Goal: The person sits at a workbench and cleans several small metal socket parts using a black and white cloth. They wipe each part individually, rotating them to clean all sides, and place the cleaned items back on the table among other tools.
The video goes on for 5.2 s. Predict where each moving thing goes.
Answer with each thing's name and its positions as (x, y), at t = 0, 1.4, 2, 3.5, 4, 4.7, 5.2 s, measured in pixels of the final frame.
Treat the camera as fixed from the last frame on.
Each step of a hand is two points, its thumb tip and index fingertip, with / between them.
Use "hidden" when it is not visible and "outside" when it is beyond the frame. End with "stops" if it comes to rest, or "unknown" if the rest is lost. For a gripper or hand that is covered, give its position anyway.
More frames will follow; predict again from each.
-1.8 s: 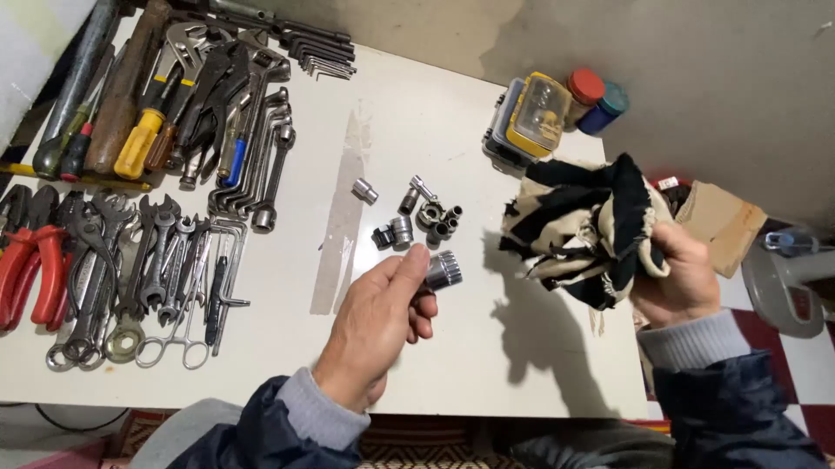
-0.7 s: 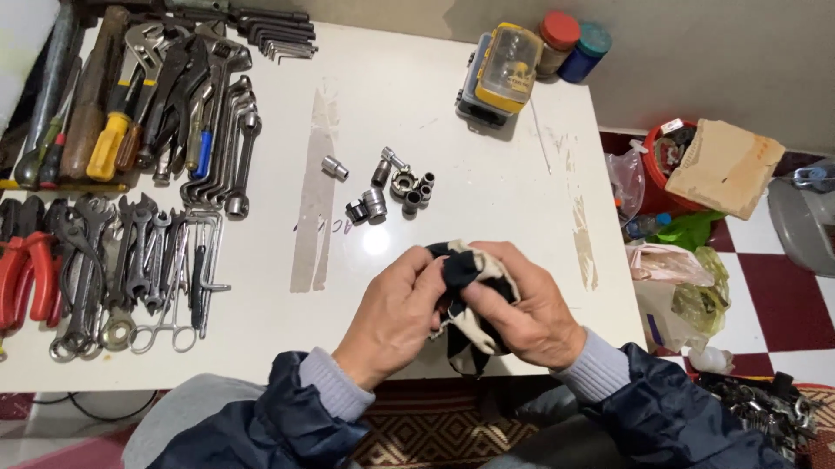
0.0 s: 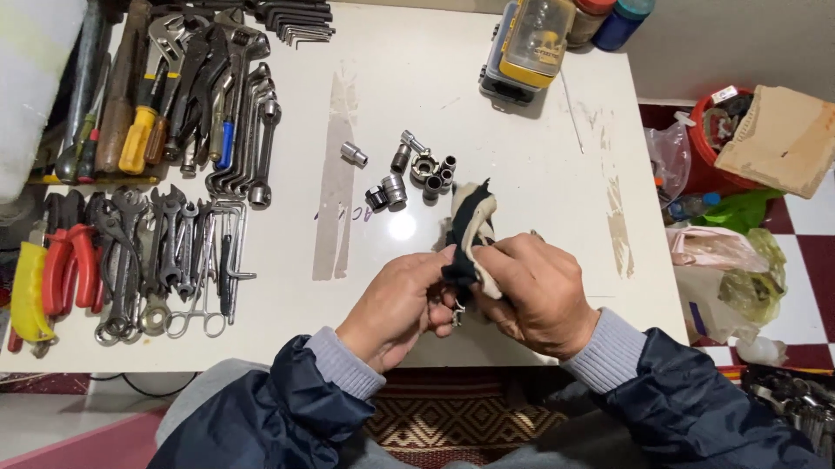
large chrome socket: hidden (440, 240) (454, 253) hidden (462, 269) (441, 245) (457, 251)
black and white cloth: (470, 241) (476, 251) (477, 281) (457, 261) (493, 320) (489, 285) (478, 245)
left hand: (458, 250)/(471, 278) (410, 219)/(436, 250) (441, 232)/(441, 254) (454, 251)/(446, 281) (480, 287)/(453, 258) (459, 250)/(458, 255) (468, 269)/(468, 242)
right hand: (469, 282)/(470, 254) (521, 232)/(497, 218) (479, 288)/(471, 247) (503, 295)/(468, 262) (503, 262)/(485, 239) (492, 266)/(482, 237) (494, 261)/(468, 205)

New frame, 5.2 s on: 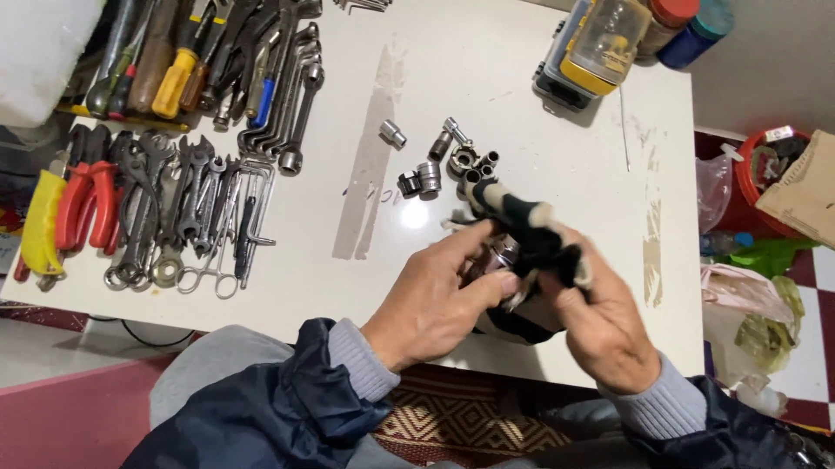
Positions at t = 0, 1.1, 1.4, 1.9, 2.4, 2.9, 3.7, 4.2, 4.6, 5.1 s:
large chrome socket: (501, 255) (509, 279) (500, 270) (501, 280) (494, 244) (484, 236) (486, 239) (504, 250) (499, 254) (508, 251)
black and white cloth: (532, 254) (529, 281) (526, 298) (526, 285) (525, 253) (516, 294) (562, 257) (516, 291) (512, 294) (527, 282)
left hand: (513, 277)/(513, 247) (509, 263)/(498, 285) (512, 280)/(498, 276) (502, 262)/(494, 280) (482, 229)/(513, 245) (471, 227)/(500, 239) (477, 231)/(495, 236) (494, 243)/(517, 242) (495, 250)/(516, 252) (494, 240)/(520, 246)
right hand: (548, 274)/(528, 209) (536, 295)/(528, 261) (536, 284)/(532, 258) (532, 294)/(524, 268) (504, 297)/(508, 266) (499, 308)/(509, 244) (613, 267)/(617, 252) (541, 238)/(539, 230) (538, 237)/(530, 228) (562, 225)/(558, 209)

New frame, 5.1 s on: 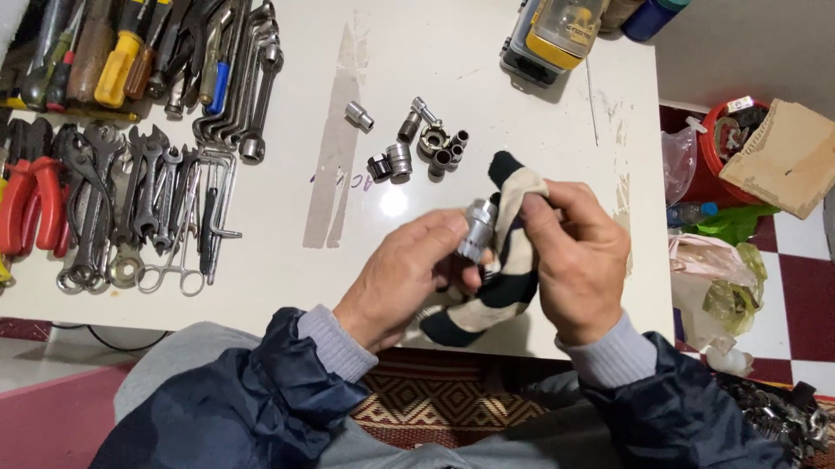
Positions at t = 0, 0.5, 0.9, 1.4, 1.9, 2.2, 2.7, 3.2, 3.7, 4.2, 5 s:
large chrome socket: (478, 231) (451, 244) (452, 247) (450, 252) (452, 245) (455, 251) (474, 238) (450, 248) (449, 246) (461, 254) (449, 254)
black and white cloth: (498, 261) (468, 277) (467, 281) (471, 280) (470, 272) (474, 268) (490, 266) (482, 304) (475, 299) (490, 296) (488, 304)
left hand: (462, 220)/(490, 225) (448, 212)/(471, 237) (449, 211)/(465, 247) (450, 210)/(470, 246) (451, 209)/(471, 236) (452, 214)/(485, 231) (470, 223)/(470, 235) (476, 247)/(457, 239) (461, 228)/(452, 242) (459, 218)/(456, 250) (480, 242)/(472, 254)
right hand: (530, 200)/(526, 185) (482, 250)/(476, 221) (485, 248)/(471, 224) (479, 245)/(473, 226) (476, 258)/(479, 233) (478, 239)/(477, 220) (518, 229)/(510, 210) (486, 249)/(490, 240) (475, 256)/(481, 234) (488, 247)/(487, 226) (487, 240)/(487, 239)

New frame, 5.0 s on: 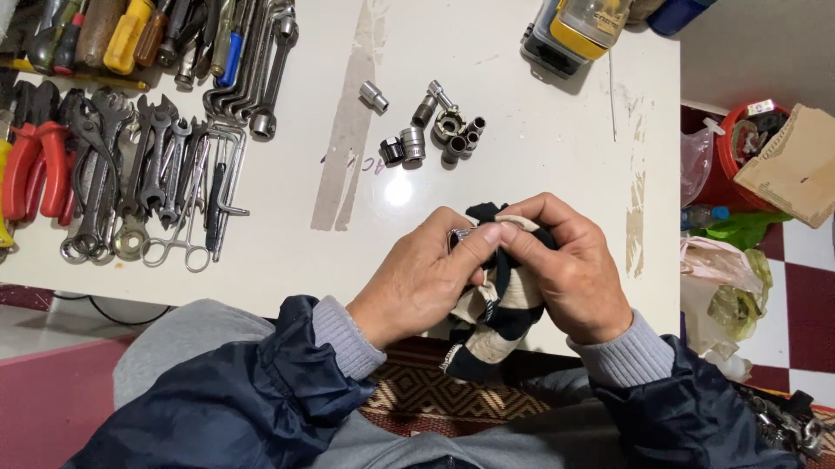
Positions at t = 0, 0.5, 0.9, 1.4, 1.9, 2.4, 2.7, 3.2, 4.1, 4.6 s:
large chrome socket: (462, 240) (474, 222) (481, 221) (472, 248) (468, 246) (469, 248) (482, 230) (472, 260) (484, 214) (481, 232)
black and white cloth: (498, 293) (524, 215) (527, 225) (492, 248) (496, 278) (497, 280) (518, 242) (493, 277) (515, 250) (508, 255)
left hand: (496, 229)/(485, 242) (463, 195)/(479, 230) (469, 195)/(483, 228) (483, 201)/(478, 248) (470, 209)/(481, 255) (470, 206)/(482, 253) (465, 200)/(481, 246) (487, 220)/(484, 270) (467, 194)/(482, 234) (478, 208)/(483, 246)
right hand: (502, 228)/(501, 227) (549, 205)/(548, 190) (582, 209)/(584, 185) (503, 253)/(496, 201) (497, 242)/(491, 222) (498, 244)/(497, 225) (562, 194)/(546, 180) (516, 212)/(499, 208) (528, 214)/(542, 200) (505, 215)/(515, 205)

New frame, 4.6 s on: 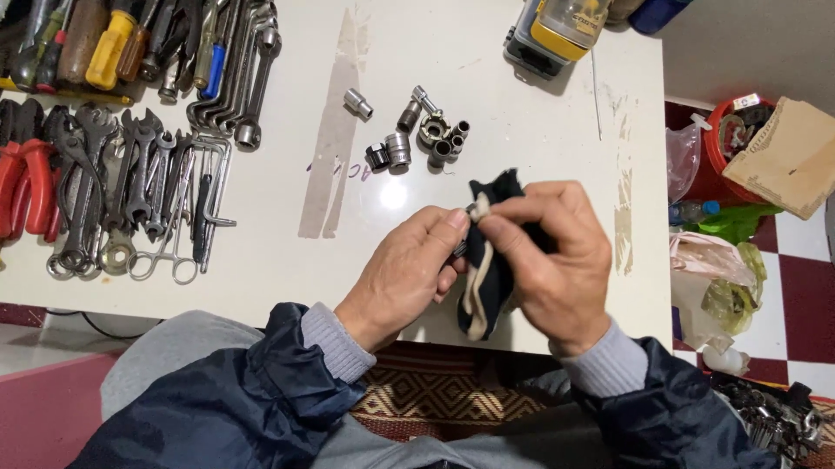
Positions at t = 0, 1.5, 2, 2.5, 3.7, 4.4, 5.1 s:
large chrome socket: (465, 234) (470, 211) (473, 212) (464, 230) hidden (447, 213) (474, 244)
black and white cloth: (491, 257) (511, 240) (510, 229) (491, 256) (481, 261) (493, 269) (495, 268)
left hand: (460, 211)/(468, 248) (452, 187)/(477, 234) (458, 190)/(484, 224) (460, 209)/(472, 234) (457, 215)/(461, 243) (432, 191)/(448, 219) (477, 216)/(479, 255)
right hand: (486, 217)/(496, 207) (522, 191)/(529, 181) (557, 168)/(549, 161) (492, 237)/(486, 192) (484, 220)/(485, 201) (493, 229)/(495, 200) (506, 209)/(493, 209)

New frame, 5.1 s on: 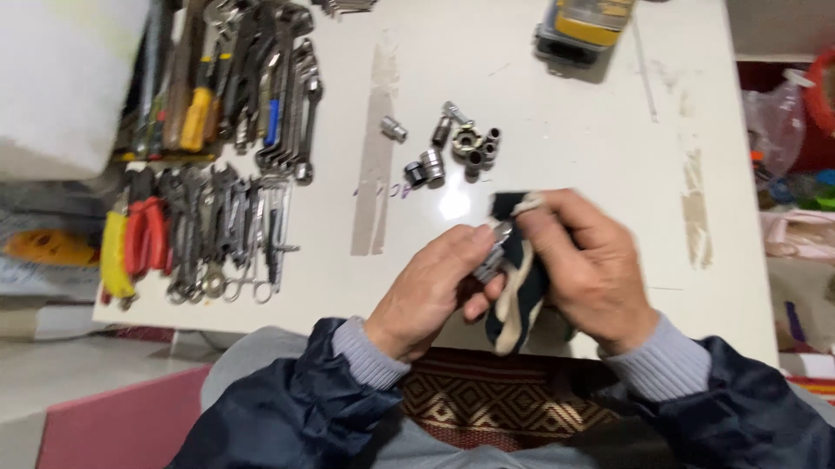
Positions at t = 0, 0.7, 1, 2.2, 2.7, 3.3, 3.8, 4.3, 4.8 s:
large chrome socket: (493, 253) (486, 275) (478, 263) (460, 222) (466, 224) (482, 233) (489, 242) (472, 231) (468, 226)
black and white cloth: (522, 274) (503, 286) (517, 291) (501, 286) (491, 280) (501, 299) (505, 285) (508, 276) (506, 277)
left hand: (492, 226)/(501, 262) (489, 235)/(506, 262) (504, 251)/(506, 264) (451, 210)/(462, 219) (456, 212)/(461, 214) (476, 235)/(474, 211) (478, 227)/(487, 225) (459, 217)/(471, 212) (453, 211)/(471, 209)
right hand: (526, 215)/(515, 215) (513, 227)/(502, 222) (524, 211)/(507, 220) (498, 255)/(507, 247) (494, 257)/(492, 237) (501, 266)/(483, 263) (509, 267)/(504, 208) (542, 234)/(535, 203) (545, 233)/(546, 221)

